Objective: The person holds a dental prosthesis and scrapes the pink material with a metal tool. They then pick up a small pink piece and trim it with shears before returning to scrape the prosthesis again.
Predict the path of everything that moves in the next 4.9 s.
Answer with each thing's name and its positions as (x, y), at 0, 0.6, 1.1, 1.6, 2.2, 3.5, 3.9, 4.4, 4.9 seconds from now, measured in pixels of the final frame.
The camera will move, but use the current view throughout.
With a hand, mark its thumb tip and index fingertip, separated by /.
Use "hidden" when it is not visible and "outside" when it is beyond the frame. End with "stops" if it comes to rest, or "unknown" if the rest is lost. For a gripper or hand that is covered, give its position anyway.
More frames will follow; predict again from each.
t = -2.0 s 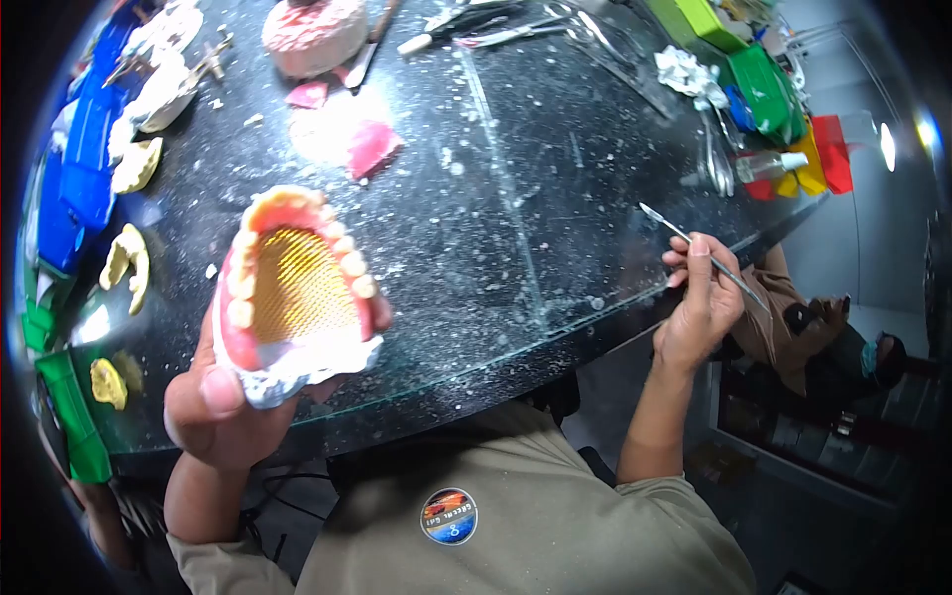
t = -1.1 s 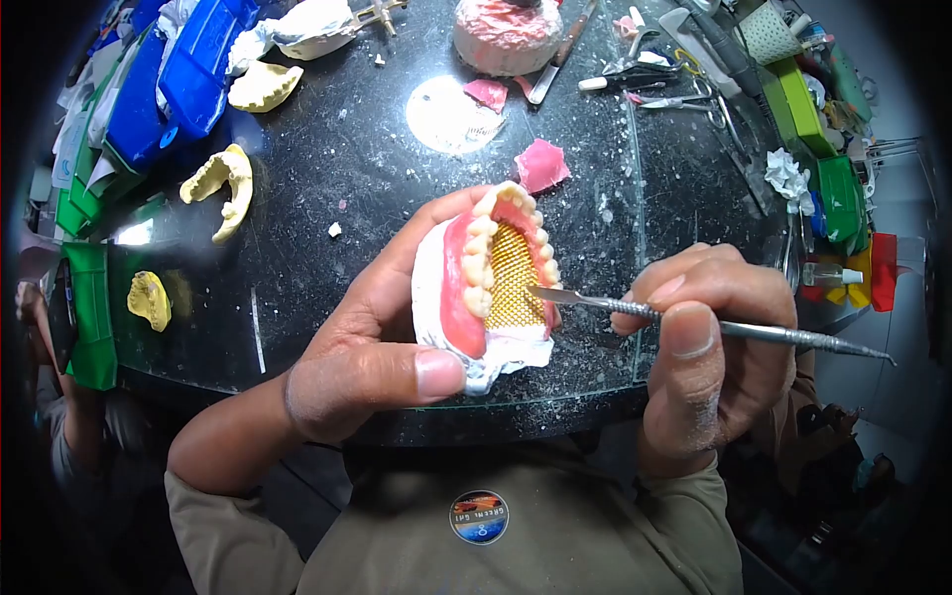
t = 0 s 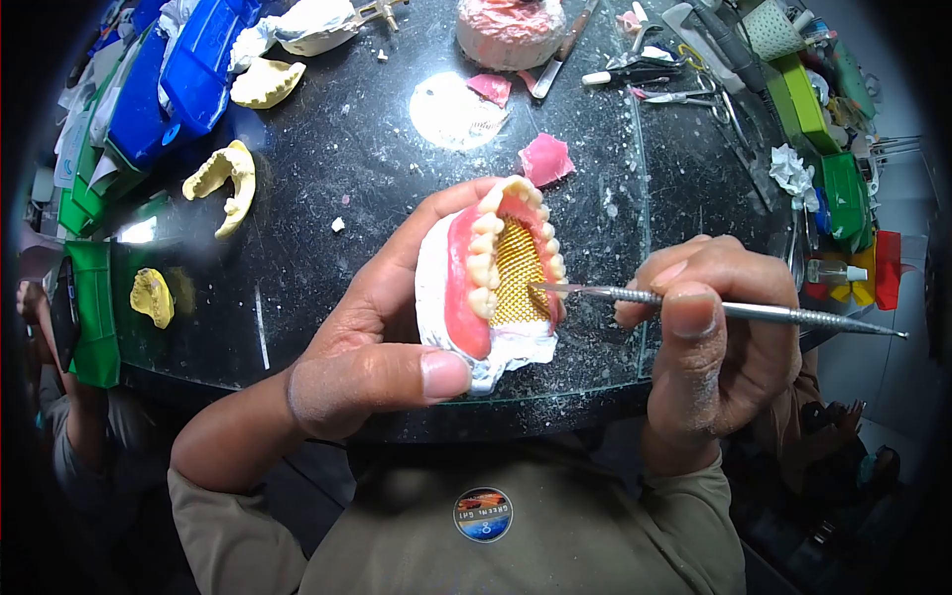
pink denture with gold mesh on plaster cast: (492, 283) (491, 282) (491, 281) (521, 291) (522, 299) (494, 277) stops
double-ended metal wax carver: hidden (721, 311) (753, 293) (773, 359) (768, 353) (725, 321) (716, 312) stops
left hand: (480, 375)/(502, 196) (474, 377)/(500, 196) (480, 374)/(501, 193) (536, 383)/(502, 192) (528, 396)/(506, 207) (491, 368)/(503, 195) (490, 364)/(500, 199) (482, 370)/(496, 195) (484, 374)/(493, 194)

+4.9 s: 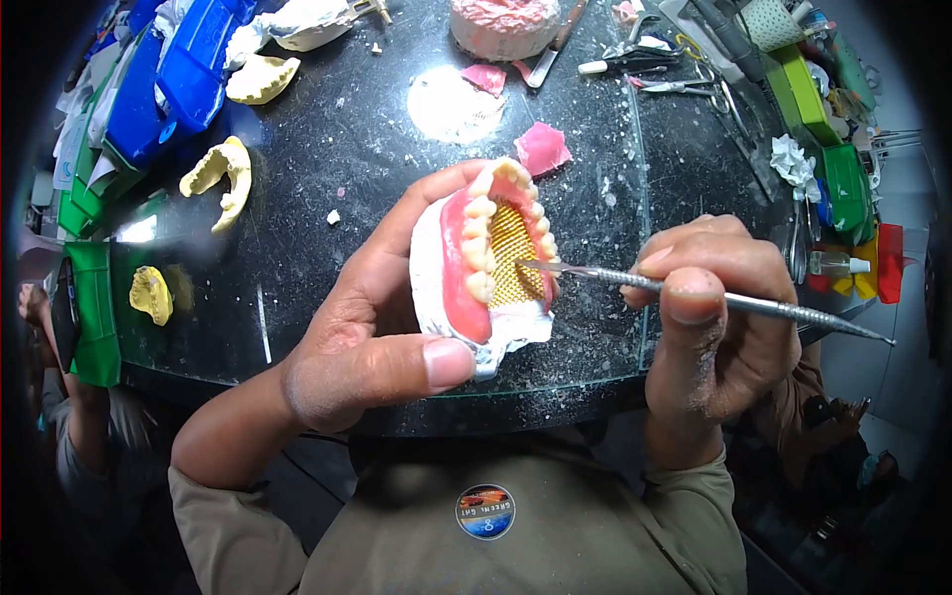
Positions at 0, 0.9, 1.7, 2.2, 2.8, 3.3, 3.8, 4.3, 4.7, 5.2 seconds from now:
pink denture with gold mesh on plaster cast: (486, 265) (519, 275) (520, 282) (521, 284) (522, 284) (513, 276) (491, 267) stops
double-ended metal wax carver: (712, 296) (789, 346) (768, 344) (770, 344) (768, 346) (782, 348) (770, 329) (735, 309) stops
left hand: (480, 363)/(490, 183) (532, 380)/(501, 177) (516, 389)/(501, 180) (530, 391)/(502, 195) (534, 393)/(502, 186) (509, 373)/(502, 178) (479, 368)/(494, 175) (489, 365)/(494, 185) stops
right hand: (675, 313)/(673, 263) (785, 334)/(791, 321) (762, 330)/(767, 323) (764, 331)/(768, 323) (763, 332)/(765, 325) (782, 345)/(781, 331) (788, 352)/(742, 276) (704, 328)/(687, 261) (692, 319)/(682, 262) (686, 327)/(678, 261)

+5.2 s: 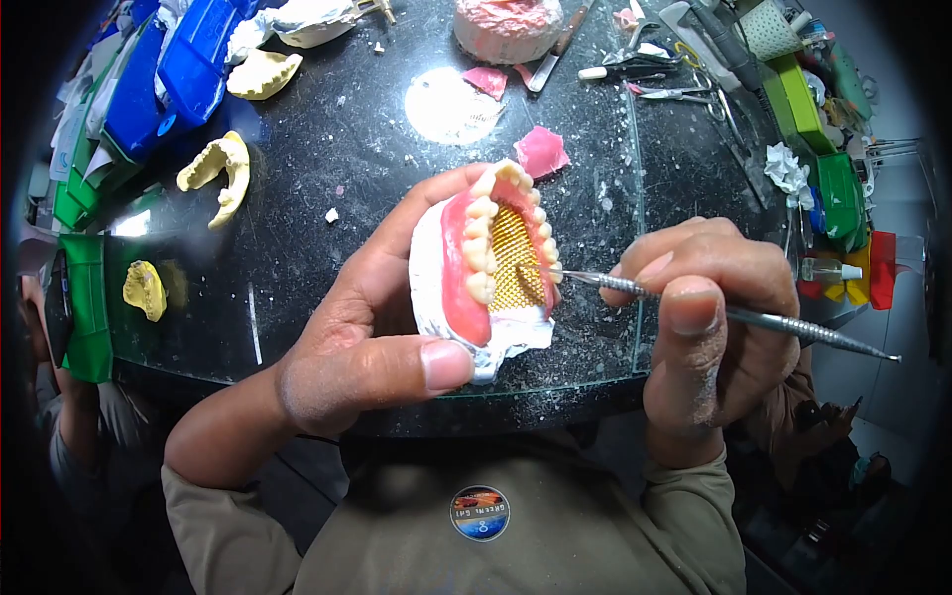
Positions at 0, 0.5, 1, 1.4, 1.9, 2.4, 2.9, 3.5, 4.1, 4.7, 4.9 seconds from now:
pink denture with gold mesh on plaster cast: (486, 268) (488, 268) (486, 263) (482, 257) (476, 251) (474, 250) (464, 237) (415, 159) (379, 134) (361, 136) (361, 136)
double-ended metal wax carver: (724, 309) (723, 306) (713, 305) (718, 292) (710, 281) (729, 268) (751, 253) (761, 275) (713, 345) (700, 342) (611, 289)
left hand: (483, 366)/(489, 185) (475, 363)/(490, 184) (466, 355)/(483, 182) (474, 357)/(489, 177) (470, 343)/(484, 166) (457, 348)/(483, 167) (453, 328)/(465, 156) (369, 231)/(423, 103) (373, 152)/(356, 64) (718, 274)/(706, 285) (667, 173)/(645, 240)
right hand: (681, 325)/(672, 263) (687, 315)/(672, 264) (674, 307)/(660, 265) (732, 296)/(692, 249) (734, 283)/(711, 241) (739, 268)/(730, 219) (756, 261)/(751, 208) (736, 264)/(750, 225) (688, 318)/(723, 293) (676, 388)/(722, 386) (797, 260)/(802, 247)

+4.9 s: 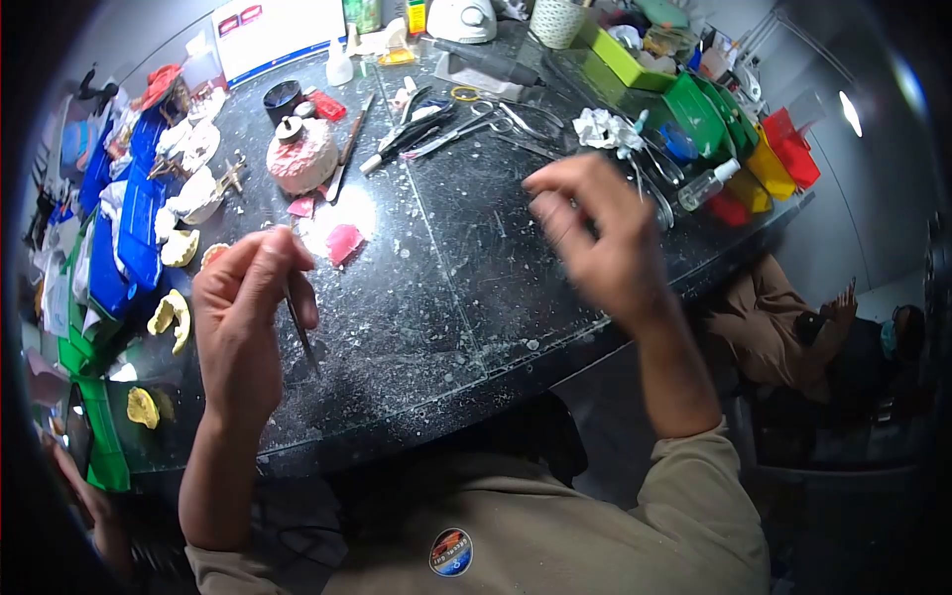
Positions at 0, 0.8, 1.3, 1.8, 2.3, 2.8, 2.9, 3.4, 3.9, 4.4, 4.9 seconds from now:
double-ended metal wax carver: (289, 300) (299, 300) (297, 301) (300, 301) (307, 301) (303, 297) (313, 299) (329, 306) (332, 311) (340, 315) (348, 319)
flat steel scalpel: (533, 147) (487, 131) (403, 225) (401, 224) (410, 232) (464, 180) (432, 216) (431, 245) (459, 196) (478, 181) (466, 211)
left hand: (277, 236)/(315, 269) (294, 279)/(343, 300) (293, 280)/(338, 304) (295, 281)/(341, 305) (304, 285)/(343, 316) (303, 287)/(335, 325) (311, 287)/(336, 326) (333, 302)/(359, 337) (333, 306)/(349, 353) (339, 309)/(364, 352) (348, 315)/(375, 351)
right hand: (543, 200)/(538, 186) (487, 150)/(478, 151) (394, 234)/(374, 204) (387, 228)/(387, 212) (383, 242)/(383, 225) (437, 185)/(444, 179) (408, 225)/(414, 212) (418, 230)/(425, 219) (435, 217)/(442, 211) (459, 203)/(468, 198) (454, 220)/(457, 212)

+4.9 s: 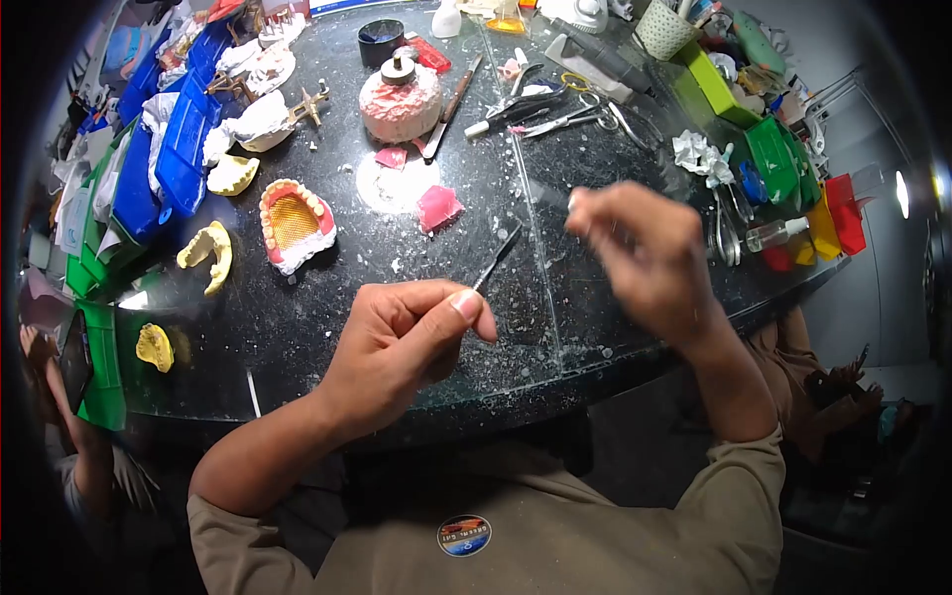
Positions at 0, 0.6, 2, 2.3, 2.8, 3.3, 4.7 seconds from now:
pink denture with gold mesh on plaster cast: (296, 226) (296, 226) (296, 226) (296, 226) (296, 226) (303, 228) (417, 288)
double-ended metal wax carver: (464, 303) (454, 305) (478, 330) (426, 279) (757, 267) (715, 322) (704, 314)
flat steel scalpel: (588, 210) (587, 204) (603, 166) stops
left hand: (469, 300)/(486, 343) (474, 308)/(483, 303) (492, 333)/(501, 319) (445, 283)/(469, 288) (311, 265)/(282, 163) (304, 284)/(281, 174) (417, 373)/(395, 221)
right hand: (592, 221)/(597, 213) (589, 204)/(595, 199) (544, 261)/(553, 259) (649, 221)/(660, 212) (764, 295)/(763, 251) (709, 316)/(711, 309) (703, 307)/(697, 300)

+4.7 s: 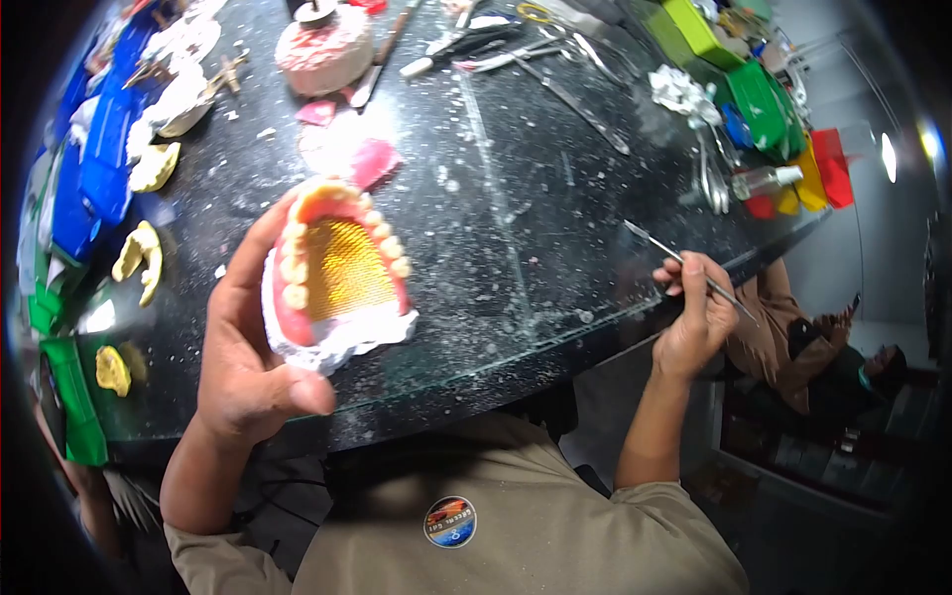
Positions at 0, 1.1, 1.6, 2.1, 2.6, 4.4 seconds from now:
pink denture with gold mesh on plaster cast: (336, 274) (302, 285) (303, 283) (302, 283) (325, 294) (326, 283)
double-ended metal wax carver: (696, 271) (459, 228) (458, 234) (461, 236) (718, 275) hidden
left hand: (331, 404)/(313, 188) (293, 431)/(316, 201) (296, 430)/(314, 200) (295, 430)/(315, 201) (282, 432)/(310, 212) (299, 417)/(298, 205)
right hand: (695, 262)/(688, 254) (400, 254)/(461, 196) (396, 254)/(457, 197) (401, 268)/(458, 201) (708, 264)/(713, 250) unknown

